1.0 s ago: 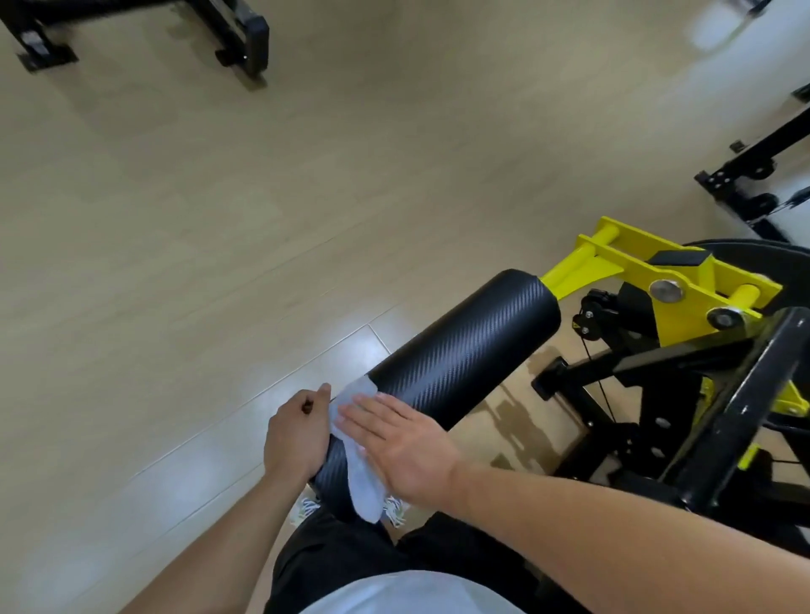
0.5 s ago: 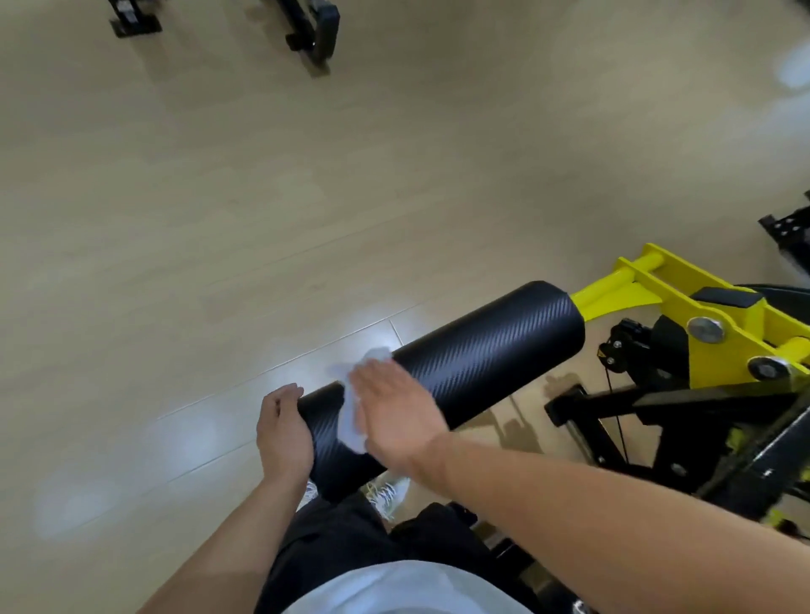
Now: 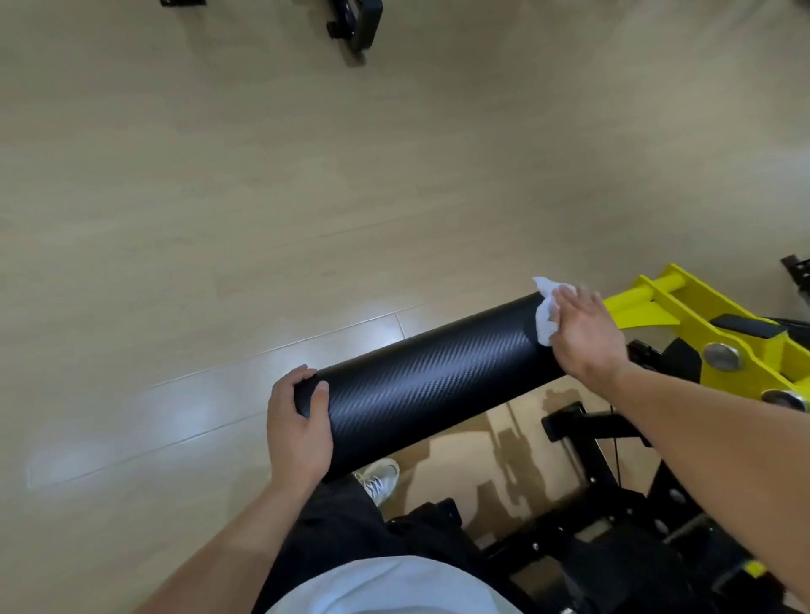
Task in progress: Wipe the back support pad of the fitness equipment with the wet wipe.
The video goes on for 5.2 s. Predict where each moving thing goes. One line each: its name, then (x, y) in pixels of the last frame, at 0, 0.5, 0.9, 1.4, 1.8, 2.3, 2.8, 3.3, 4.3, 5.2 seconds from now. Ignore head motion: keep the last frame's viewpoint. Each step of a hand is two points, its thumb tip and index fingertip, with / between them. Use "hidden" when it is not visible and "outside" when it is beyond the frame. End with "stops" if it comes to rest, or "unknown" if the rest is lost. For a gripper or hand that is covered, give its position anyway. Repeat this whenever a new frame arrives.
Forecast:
white wet wipe: (551, 310) (478, 335) (363, 373) (345, 381) (514, 314) (574, 300) (358, 374) (312, 390) (571, 305) (517, 393)
black cylindrical roller pad: (437, 382) (449, 379) (454, 373) (448, 375) (451, 377) (448, 378) (449, 373) (457, 371) (431, 381) (445, 398)
left hand: (318, 385)/(316, 372) (297, 355)/(309, 366) (295, 382)/(308, 371) (296, 350)/(318, 367) (289, 380)/(301, 369) (295, 379)/(312, 379) (284, 361)/(301, 370) (301, 371)/(311, 378) (295, 361)/(302, 366) (333, 370)/(343, 377)
right hand: (564, 315)/(556, 300) (486, 345)/(479, 317) (380, 400)/(355, 367) (361, 399)/(351, 390) (510, 336)/(503, 328) (576, 317)/(566, 300) (384, 402)/(353, 375) (341, 417)/(320, 389) (566, 330)/(574, 303) (500, 395)/(499, 397)

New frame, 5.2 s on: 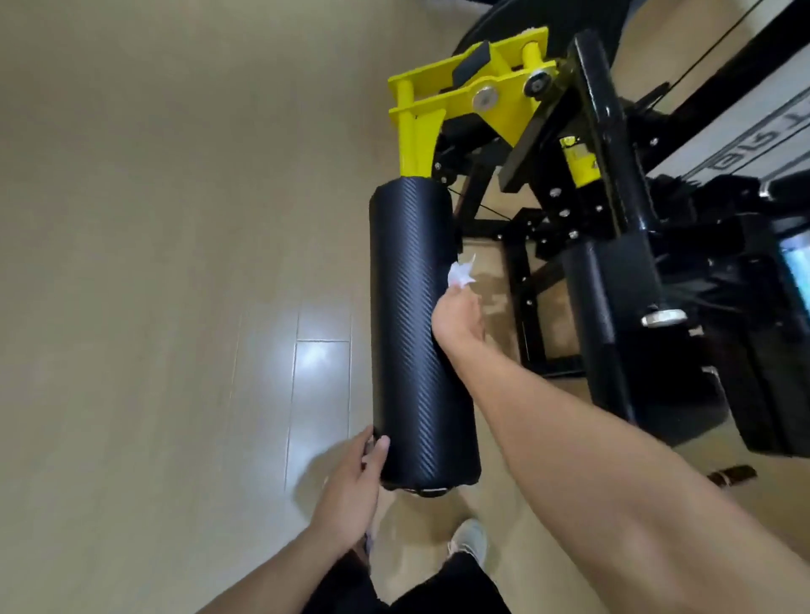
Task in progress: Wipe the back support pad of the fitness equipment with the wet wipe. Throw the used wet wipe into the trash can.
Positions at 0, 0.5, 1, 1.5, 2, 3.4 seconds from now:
white wet wipe: (461, 273) (497, 590) outside outside outside outside
black cylindrical roller pad: (421, 332) (385, 329) (385, 329) hidden hidden hidden
left hand: (386, 438)/(389, 428) (477, 558)/(493, 607) outside outside outside outside
right hand: (460, 289)/(455, 289) (513, 604)/outside outside outside outside outside

